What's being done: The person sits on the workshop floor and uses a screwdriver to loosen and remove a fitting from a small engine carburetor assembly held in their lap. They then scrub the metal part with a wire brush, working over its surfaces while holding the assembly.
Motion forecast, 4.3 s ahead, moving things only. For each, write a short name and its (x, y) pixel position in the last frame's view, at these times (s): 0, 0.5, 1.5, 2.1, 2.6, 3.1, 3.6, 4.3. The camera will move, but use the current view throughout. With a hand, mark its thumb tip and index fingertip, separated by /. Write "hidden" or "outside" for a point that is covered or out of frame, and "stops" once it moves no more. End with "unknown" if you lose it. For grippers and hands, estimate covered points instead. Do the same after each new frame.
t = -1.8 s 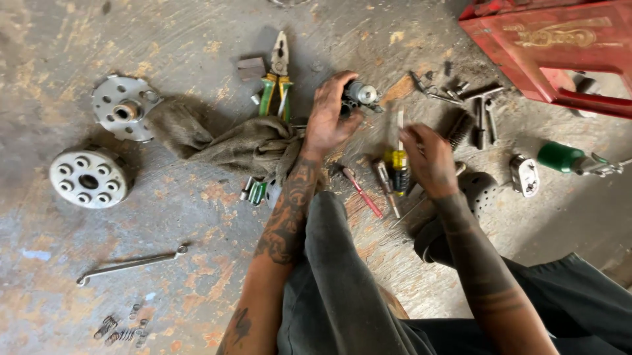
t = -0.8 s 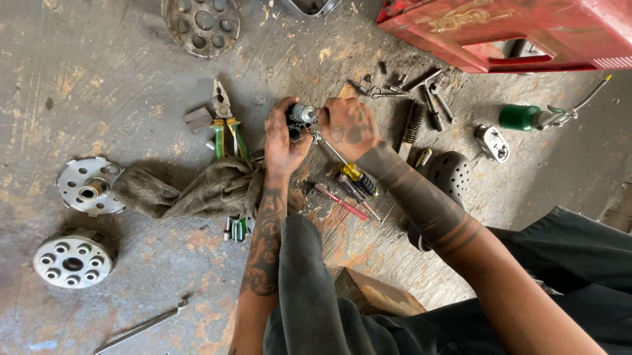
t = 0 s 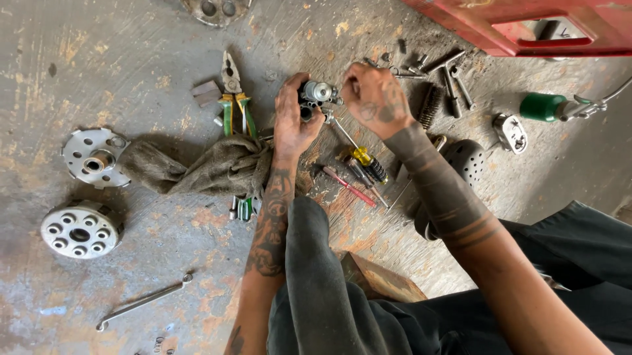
left hand: (320, 110)/(308, 77) (317, 113)/(307, 75) (321, 107)/(308, 80) (327, 104)/(319, 85) stops
right hand: (349, 87)/(350, 91) (335, 84)/(340, 90) (332, 88)/(340, 91) (340, 90)/(333, 86) (334, 89)/(339, 89) (337, 89)/(338, 87) (332, 89)/(340, 95) (334, 85)/(337, 93)

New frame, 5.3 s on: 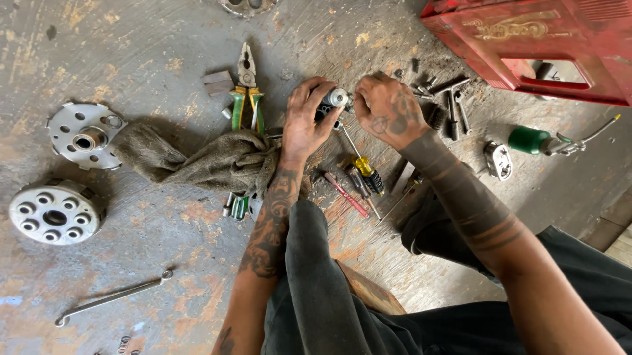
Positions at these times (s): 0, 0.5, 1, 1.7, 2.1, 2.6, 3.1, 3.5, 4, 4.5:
right hand: (357, 97)/(359, 94) (363, 98)/(358, 95) (359, 102)/(360, 99) (306, 173)/(307, 163) (302, 169)/(304, 163) (300, 172)/(301, 169) (388, 111)/(385, 106) (418, 82)/(418, 81) (390, 99)/(392, 97) (356, 98)/(355, 91)

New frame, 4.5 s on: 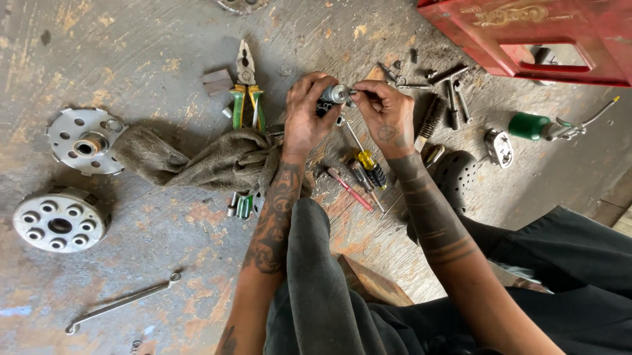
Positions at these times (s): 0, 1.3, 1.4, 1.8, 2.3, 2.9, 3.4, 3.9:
grey metal carburetor: (333, 98) (340, 107) (339, 104) (397, 142) (465, 239) hidden hidden hidden
yellow and black handled screwdriver: (365, 160) (365, 160) (365, 160) (365, 160) (365, 160) (365, 160) outside outside
left hand: (341, 107)/(337, 84) (336, 118)/(336, 84) (329, 111)/(330, 78) (356, 160)/(357, 77) (394, 178)/(448, 173) unknown
right hand: (359, 95)/(358, 88) (336, 114)/(346, 97) (333, 110)/(347, 93) (410, 133)/(411, 103) (550, 246)/(566, 181) (432, 111)/(433, 97) outside unknown

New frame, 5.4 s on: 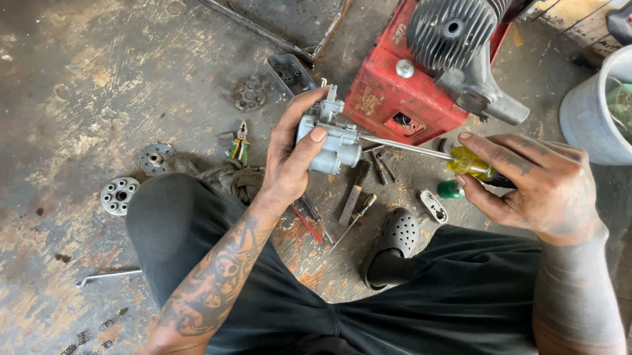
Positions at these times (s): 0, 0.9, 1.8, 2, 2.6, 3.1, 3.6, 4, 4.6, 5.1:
grey metal carburetor: (330, 138) (324, 147) (321, 154) (320, 156) (315, 153) (315, 155) (322, 155) (320, 151) (320, 152) (325, 162)
yellow and black handled screwdriver: (449, 158) (432, 175) (414, 191) (414, 201) (405, 188) (404, 190) (413, 197) (412, 194) (410, 184) (409, 188)
left hand: (323, 135)/(328, 94) (325, 148)/(326, 102) (322, 160)/(326, 114) (320, 164)/(328, 114) (318, 156)/(320, 109) (317, 160)/(323, 111) (323, 157)/(329, 117) (317, 147)/(321, 110) (307, 132)/(319, 111) (313, 138)/(325, 128)
right hand: (472, 170)/(466, 134) (449, 197)/(440, 162) (432, 199)/(422, 206) (436, 200)/(417, 214) (417, 208)/(414, 205) (419, 211)/(418, 206) (426, 207)/(428, 220) (427, 200)/(420, 215) (424, 189)/(430, 176) (436, 176)/(436, 186)

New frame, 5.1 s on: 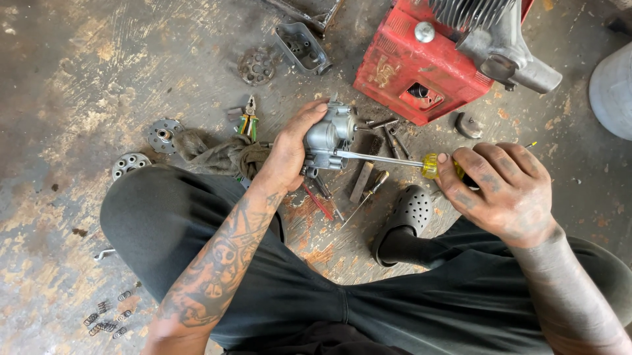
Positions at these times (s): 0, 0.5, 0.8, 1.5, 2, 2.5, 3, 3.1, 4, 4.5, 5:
grey metal carburetor: (330, 137) (334, 146) (334, 146) (335, 148) (335, 150) (344, 153) (346, 157) (341, 153) (331, 148) (329, 148) (327, 135)
yellow and black handled screwdriver: (420, 164) (422, 166) (421, 169) (413, 176) (405, 187) (408, 204) (411, 208) (409, 202) (402, 188) (401, 193) (407, 175)
left hand: (317, 111)/(331, 101) (322, 121)/(338, 116) (325, 120)/(341, 122) (327, 125)/(334, 126) (333, 134)/(332, 129) (345, 142)/(345, 130) (342, 142)/(347, 133) (337, 137)/(342, 130) (325, 131)/(329, 123) (325, 133)/(327, 122) (316, 118)/(324, 104)
right hand: (449, 151)/(449, 161) (450, 156)/(446, 157) (454, 154)/(446, 158) (431, 175)/(436, 160) (418, 196)/(425, 175) (415, 231)/(419, 217) (427, 240)/(423, 215) (429, 231)/(429, 203) (413, 209)/(405, 178) (412, 215)/(401, 190) (419, 197)/(407, 169)

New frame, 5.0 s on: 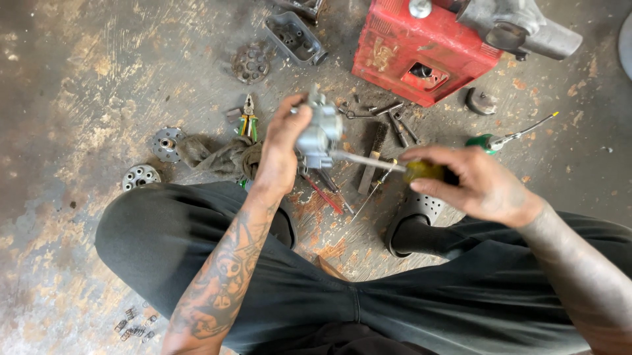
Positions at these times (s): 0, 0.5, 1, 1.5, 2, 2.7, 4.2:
grey metal carburetor: (319, 130) (351, 138) (344, 127) (257, 119) (266, 133) (264, 142) (258, 115)
yellow and black handled screwdriver: (403, 169) (398, 106) (401, 95) (418, 126) (380, 148) (333, 175) (333, 175)
small red screwdriver: (325, 195) (325, 195) (325, 195) (325, 195) (325, 195) (325, 195) (311, 185)
left hand: (304, 114)/(314, 97) (358, 135)/(348, 101) (348, 124)/(337, 81) (211, 94)/(266, 74) (211, 100)/(291, 75) (222, 98)/(280, 103) (212, 85)/(251, 91)
right hand: (419, 189)/(406, 160) (372, 140)/(379, 135) (370, 127)/(376, 127) (407, 140)/(414, 136) (379, 154)/(383, 149) (336, 149)/(336, 137) (328, 195)/(329, 189)

